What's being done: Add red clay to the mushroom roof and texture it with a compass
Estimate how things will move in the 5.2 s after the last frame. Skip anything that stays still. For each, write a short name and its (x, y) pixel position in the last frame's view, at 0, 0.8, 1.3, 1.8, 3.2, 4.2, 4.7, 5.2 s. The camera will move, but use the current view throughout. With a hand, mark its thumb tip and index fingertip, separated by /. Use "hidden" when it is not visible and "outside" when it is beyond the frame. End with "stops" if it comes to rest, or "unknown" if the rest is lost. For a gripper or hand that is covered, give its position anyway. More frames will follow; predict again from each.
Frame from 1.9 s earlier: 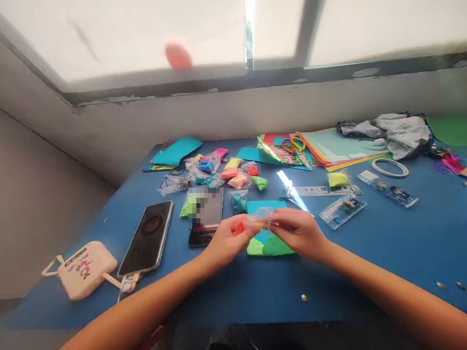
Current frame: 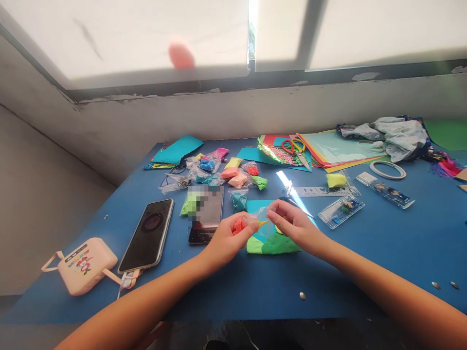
lump of red clay: (239, 226) (238, 238) (239, 236) (242, 238) (236, 231) (238, 222) (242, 223) (245, 217)
small clear plastic bag of yellow clay: (261, 220) (262, 249) (264, 259) (262, 255) (264, 244) (282, 180) stops
small piece of yellow clay: (262, 224) (262, 254) (264, 264) (262, 260) (266, 245) (278, 210) (282, 196) (254, 222)
left hand: (265, 222)/(251, 232) (255, 217)/(253, 230) (261, 236)/(253, 247) (260, 234)/(254, 247) (260, 229)/(251, 235) (254, 220)/(244, 219) (267, 228)/(253, 220) (249, 216)/(250, 221)
right hand: (266, 212)/(270, 222) (260, 231)/(274, 241) (258, 235)/(266, 245) (256, 240)/(262, 246) (264, 233)/(271, 242) (304, 178)/(312, 197) (282, 202)/(272, 193) (256, 223)/(248, 224)

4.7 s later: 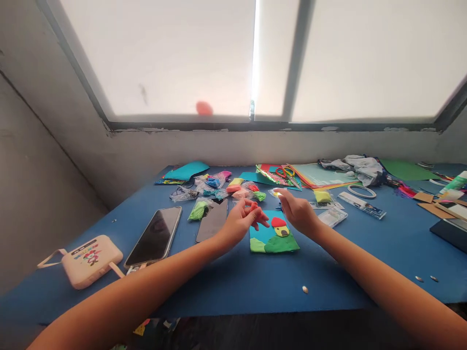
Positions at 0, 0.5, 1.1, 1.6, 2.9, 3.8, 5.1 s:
lump of red clay: (250, 207) (251, 210) (252, 210) (257, 210) (253, 215) (258, 212) (259, 215)
small piece of yellow clay: (279, 195) (259, 210) (260, 209) hidden (253, 221) (258, 211) (257, 208)
left hand: (270, 205)/(258, 209) (254, 209)/(255, 214) (257, 215)/(255, 204) (258, 219)/(261, 211) (260, 209)/(255, 218) (260, 213)/(255, 223) (257, 209)/(258, 224)
right hand: (280, 199)/(271, 194) (260, 211)/(254, 212) (263, 207)/(258, 207) (255, 213)/(261, 216) (254, 217)/(262, 225) (258, 206)/(263, 215) (255, 212)/(261, 214)

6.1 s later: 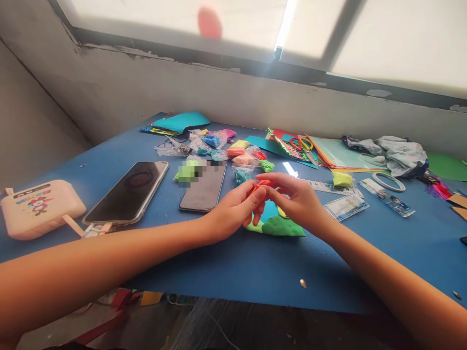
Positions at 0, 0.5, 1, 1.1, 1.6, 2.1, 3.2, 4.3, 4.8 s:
lump of red clay: (262, 186) (269, 181) (263, 188) (267, 188) (270, 180) (271, 186) (272, 181) (268, 189) (261, 187)
left hand: (272, 188)/(264, 202) (264, 189)/(258, 199) (272, 190)/(264, 208) (272, 190)/(261, 208) (270, 179)/(268, 193) (283, 192)/(270, 204) (275, 184)/(274, 197) (280, 198)/(277, 201) (278, 194)/(267, 196)
right hand: (259, 189)/(254, 184) (274, 167)/(277, 174) (259, 192)/(254, 189) (261, 188)/(259, 192) (272, 179)/(265, 168) (269, 189)/(262, 192) (289, 161)/(282, 154) (267, 195)/(258, 192) (266, 189)/(263, 192)

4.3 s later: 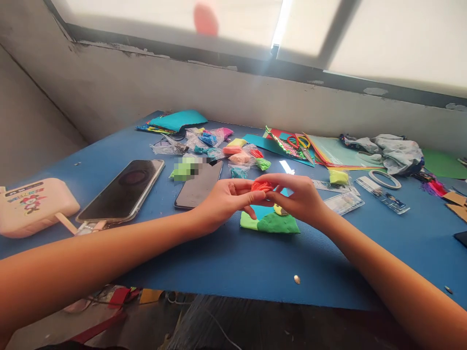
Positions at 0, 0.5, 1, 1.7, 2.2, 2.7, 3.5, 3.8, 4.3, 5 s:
lump of red clay: (262, 186) (255, 183) (260, 188) (258, 185) (261, 189) (266, 170) (265, 188) (267, 173) (259, 183) (264, 196)
left hand: (274, 194)/(271, 197) (272, 190)/(262, 192) (275, 190)/(263, 202) (269, 188)/(264, 182) (270, 180)/(264, 177) (258, 177)/(254, 175) (270, 190)/(267, 186) (256, 181)/(262, 181) (271, 192)/(266, 199) (276, 198)/(281, 215)
right hand: (262, 191)/(253, 189) (259, 185)/(258, 188) (264, 178)/(268, 187) (261, 180)/(263, 188) (253, 190)/(254, 186) (283, 157)/(281, 157) (268, 186)/(264, 190) (282, 166)/(281, 163) (272, 176)/(270, 177) (246, 211)/(242, 190)

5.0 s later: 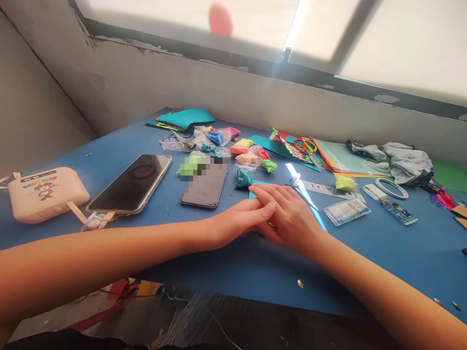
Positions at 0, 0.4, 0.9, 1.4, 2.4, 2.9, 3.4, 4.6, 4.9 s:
lump of red clay: (272, 197) (275, 206) (280, 195) (280, 197) (269, 187) (267, 182) (263, 185) (269, 186) (275, 197)
left hand: (288, 200)/(289, 218) (288, 206)/(284, 211) (282, 201)/(290, 205) (281, 193)/(280, 199) (276, 186)/(269, 197) (272, 181)/(275, 187) (276, 180)/(268, 186) (281, 188)/(275, 196) (281, 188)/(287, 198)
right hand: (253, 212)/(251, 191) (261, 204)/(281, 206) (296, 191)/(280, 167) (262, 200)/(264, 177) (263, 191)/(259, 191) (281, 172)/(274, 163) (323, 142)/(317, 144) (283, 179)/(285, 185) (285, 176)/(274, 178)

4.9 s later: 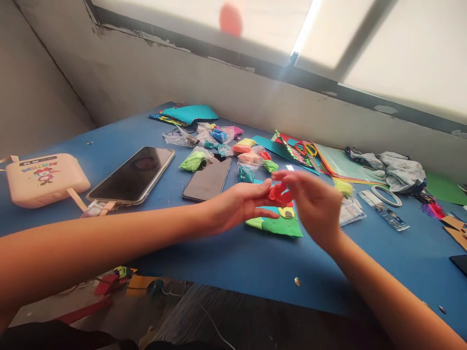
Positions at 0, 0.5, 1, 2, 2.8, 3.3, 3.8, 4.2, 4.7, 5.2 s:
lump of red clay: (278, 194) (280, 206) (275, 184) (282, 181) (277, 189) (278, 184) (269, 192) (272, 189) (280, 185) (305, 179)
left hand: (285, 185)/(290, 196) (277, 198)/(292, 190) (264, 182)/(278, 179) (272, 186)/(268, 197) (286, 192)/(275, 204) (278, 189)/(275, 201) (278, 193)/(277, 199) (280, 190)/(282, 196) (284, 190)/(277, 198) (286, 199)/(284, 215)
right hand: (289, 175)/(277, 177) (281, 190)/(270, 183) (269, 194)/(268, 175) (300, 162)/(302, 188) (282, 181)/(285, 204) (308, 157)/(299, 171) (270, 187)/(266, 189) (278, 188)/(265, 184) (307, 165)/(299, 186) (309, 171)/(302, 189)

